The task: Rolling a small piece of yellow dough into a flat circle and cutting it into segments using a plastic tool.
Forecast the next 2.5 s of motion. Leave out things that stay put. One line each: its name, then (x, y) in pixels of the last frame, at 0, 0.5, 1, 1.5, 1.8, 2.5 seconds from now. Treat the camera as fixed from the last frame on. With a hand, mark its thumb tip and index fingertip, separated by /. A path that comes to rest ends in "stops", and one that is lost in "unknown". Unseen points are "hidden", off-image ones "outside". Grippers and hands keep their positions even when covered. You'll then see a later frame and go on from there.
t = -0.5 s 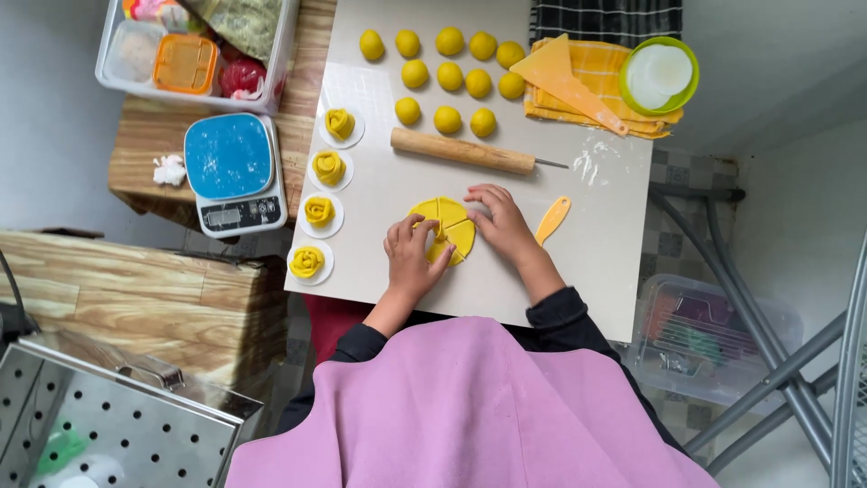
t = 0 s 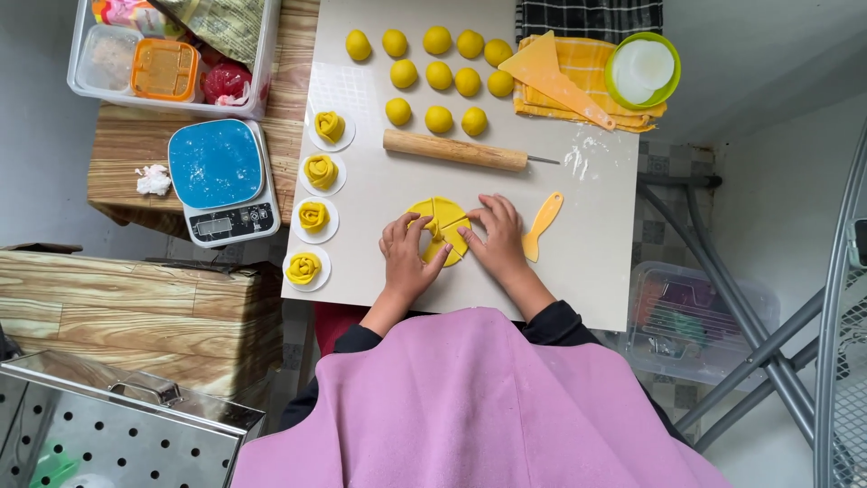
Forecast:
left hand: (447, 246)/(430, 221) (447, 248)/(430, 222) (448, 248)/(431, 221) (446, 247)/(431, 221) (439, 237)/(432, 216) (457, 232)/(458, 229)
right hand: (458, 230)/(470, 216) (457, 224)/(475, 209) (466, 219)/(481, 202) (465, 226)/(472, 224) (466, 223)/(471, 227) (446, 251)/(467, 249)

